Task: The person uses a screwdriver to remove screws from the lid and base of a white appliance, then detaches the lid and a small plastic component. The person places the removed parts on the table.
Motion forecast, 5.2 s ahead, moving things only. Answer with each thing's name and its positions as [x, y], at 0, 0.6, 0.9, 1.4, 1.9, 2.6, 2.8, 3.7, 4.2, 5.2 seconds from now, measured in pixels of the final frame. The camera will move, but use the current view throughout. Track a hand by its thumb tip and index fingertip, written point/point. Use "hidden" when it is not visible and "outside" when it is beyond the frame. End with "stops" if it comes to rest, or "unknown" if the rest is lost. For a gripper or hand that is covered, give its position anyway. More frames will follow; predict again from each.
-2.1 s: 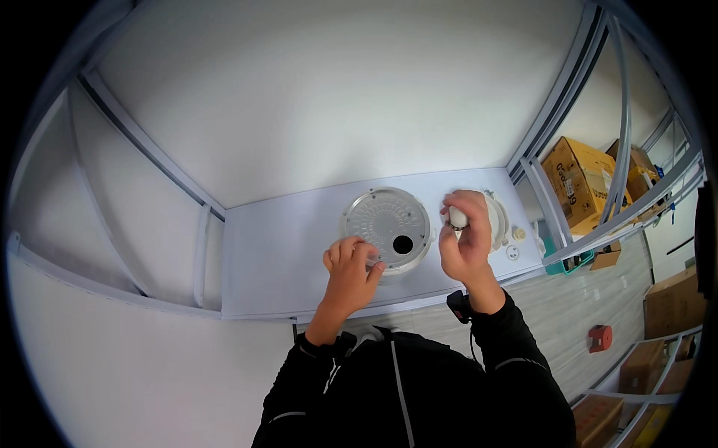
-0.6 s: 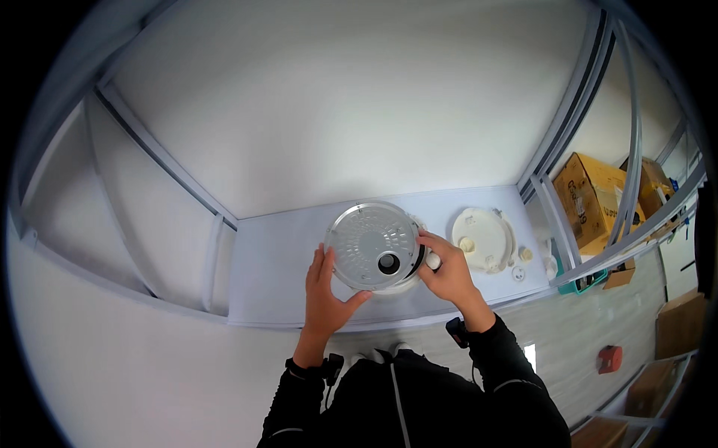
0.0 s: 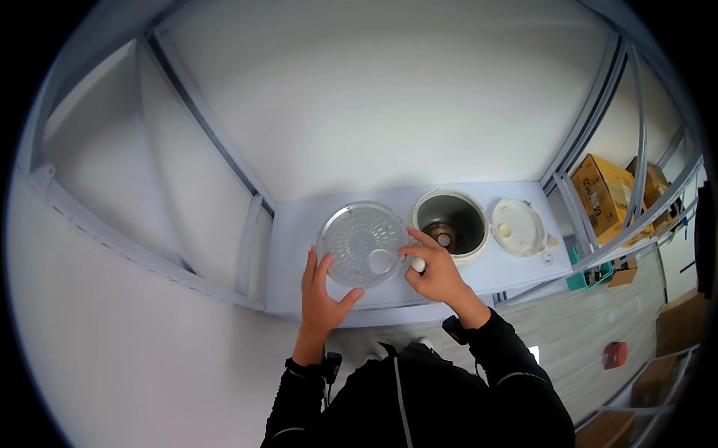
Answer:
round metal inner lid: [363, 244] [357, 267] [365, 272] [366, 265] stops
red-handled screwdriver: [417, 264] [385, 281] [390, 284] [391, 282] [413, 280] [484, 247] [484, 250] [497, 258] [526, 242] [461, 227]
left hand: [360, 290]/[330, 254] [349, 303]/[328, 273] [360, 306]/[341, 278] [362, 298]/[343, 272] [385, 280]/[371, 249] [444, 266]/[424, 248] [437, 265]/[420, 253] [437, 266]/[417, 257] [441, 267]/[418, 250] [448, 272]/[423, 253]
right hand: [410, 269]/[401, 252] [382, 286]/[379, 274] [385, 290]/[386, 280] [387, 288]/[388, 271] [406, 282]/[405, 266] [479, 249]/[480, 226] [479, 253]/[475, 228] [487, 259]/[477, 237] [531, 236]/[532, 228] [446, 231]/[458, 216]

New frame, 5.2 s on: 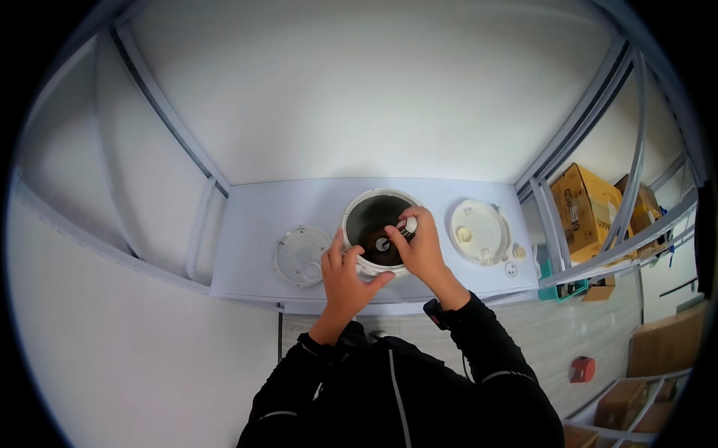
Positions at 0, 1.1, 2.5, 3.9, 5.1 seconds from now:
white rice cooker body: [383, 233] [390, 236] [396, 219] stops
red-handled screwdriver: [406, 228] [458, 211] [446, 281] [421, 315] [413, 311]
small white plastic hinge cover: hidden [360, 271] [398, 257] stops
left hand: [388, 275]/[361, 252] [375, 286]/[363, 253] [412, 267]/[404, 244] [421, 308]/[417, 304] [418, 298]/[414, 305]
right hand: [388, 230]/[404, 215] [469, 213]/[494, 208] [452, 293]/[463, 279] [418, 332]/[426, 315] [412, 330]/[430, 310]

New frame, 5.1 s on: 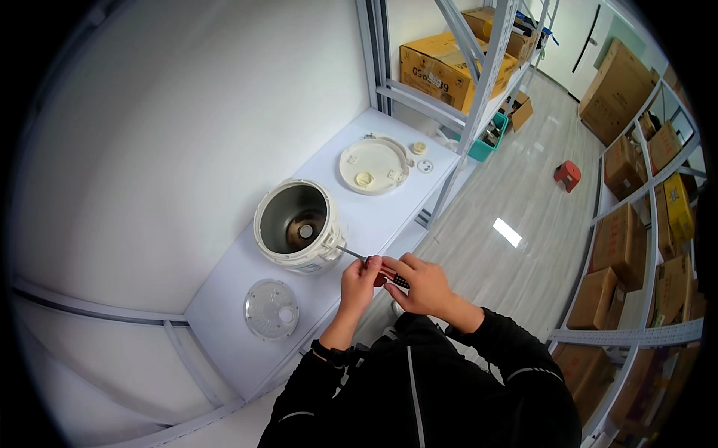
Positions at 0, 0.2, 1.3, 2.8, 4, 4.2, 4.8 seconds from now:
left hand: [374, 257]/[378, 264] [373, 258]/[382, 255] [377, 270]/[375, 262] [382, 268]/[376, 261] [383, 264]/[379, 258] [379, 263]/[376, 256] [338, 246]/[346, 241]
right hand: [391, 285]/[387, 257] [399, 266]/[391, 255] [383, 297]/[384, 267] [393, 286]/[389, 265] stops

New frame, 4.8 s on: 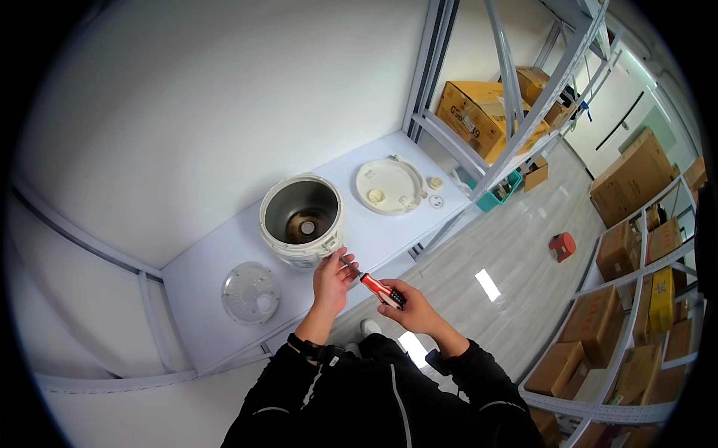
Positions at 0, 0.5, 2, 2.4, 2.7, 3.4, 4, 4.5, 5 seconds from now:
red-handled screwdriver: [375, 287] [388, 287] [420, 199] [413, 201] [412, 200] [407, 195] [403, 195] [400, 197] [371, 220]
small metal screw: hidden [348, 271] [377, 232] [384, 232] [386, 228] hidden hidden [375, 235] [375, 235]
left hand: [335, 252]/[343, 250] [343, 259]/[348, 259] [378, 235]/[377, 232] [386, 234]/[385, 233] [390, 230]/[386, 229] [375, 236]/[372, 236] [365, 242]/[364, 236] [364, 245]/[367, 237] [333, 255]/[329, 247]
right hand: [378, 308]/[380, 284] [398, 307]/[395, 284] [435, 212]/[424, 196] [429, 213]/[418, 197] [427, 213]/[417, 198] [422, 207]/[412, 193] [419, 208]/[408, 192] [406, 212]/[406, 197] [370, 236]/[368, 228]

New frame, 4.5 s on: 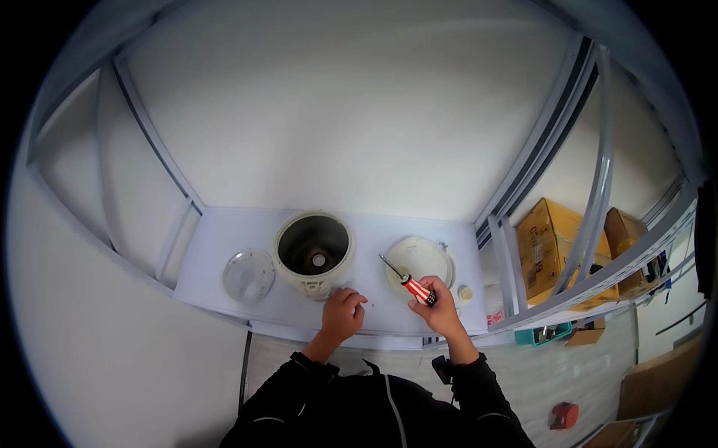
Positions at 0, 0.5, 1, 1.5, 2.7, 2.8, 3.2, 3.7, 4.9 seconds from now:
red-handled screwdriver: [413, 287] [366, 290] [302, 298] [301, 282] [290, 287] [289, 290] [308, 305] [367, 337] [357, 334]
small white plastic hinge cover: [315, 290] [315, 290] [315, 290] [315, 290] [332, 303] [328, 314] [360, 325] [401, 347] [387, 340]
left hand: [357, 305]/[363, 301] [312, 295]/[310, 287] [298, 287]/[309, 280] [307, 289]/[308, 264] [304, 301]/[301, 272] [302, 305]/[301, 281] [323, 318]/[325, 299] [384, 348]/[379, 334] [375, 338]/[366, 324]
right hand: [409, 303]/[418, 290] [355, 303]/[359, 295] [292, 314]/[300, 293] [311, 300]/[348, 281] [311, 312]/[349, 287] [333, 327]/[343, 288] [360, 324]/[368, 298] [400, 345]/[407, 334] [387, 359]/[394, 331]

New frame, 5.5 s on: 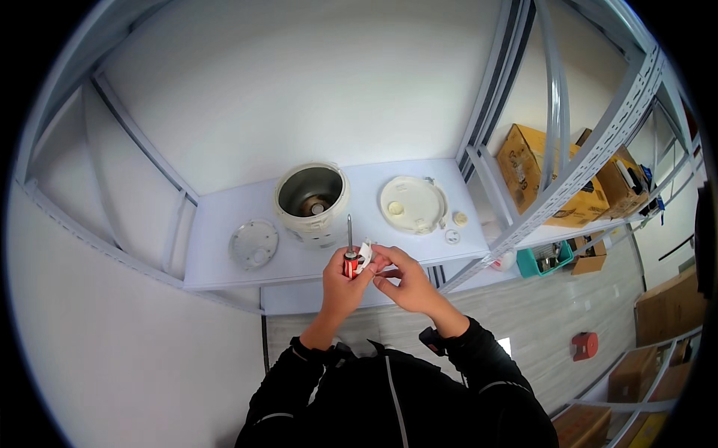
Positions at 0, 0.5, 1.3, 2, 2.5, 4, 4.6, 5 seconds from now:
red-handled screwdriver: [350, 260] [357, 275] [384, 243] [357, 258] [356, 249] [357, 246] [404, 254] [439, 275]
small white plastic hinge cover: [366, 256] [373, 268] [336, 257] [329, 249] [328, 233] [327, 230] [321, 232] [321, 232]
left hand: [373, 264]/[363, 253] [365, 286]/[361, 268] [334, 264]/[333, 249] [327, 259]/[323, 248] [328, 245]/[318, 217] [329, 238]/[322, 220] [357, 250]/[355, 236] [379, 251]/[375, 241]
right hand: [375, 281]/[369, 247] [357, 266]/[358, 261] [407, 222]/[393, 227] [336, 253]/[340, 245] [337, 245]/[342, 240] [337, 242]/[350, 230] [390, 249]/[397, 237] [424, 269]/[427, 261]

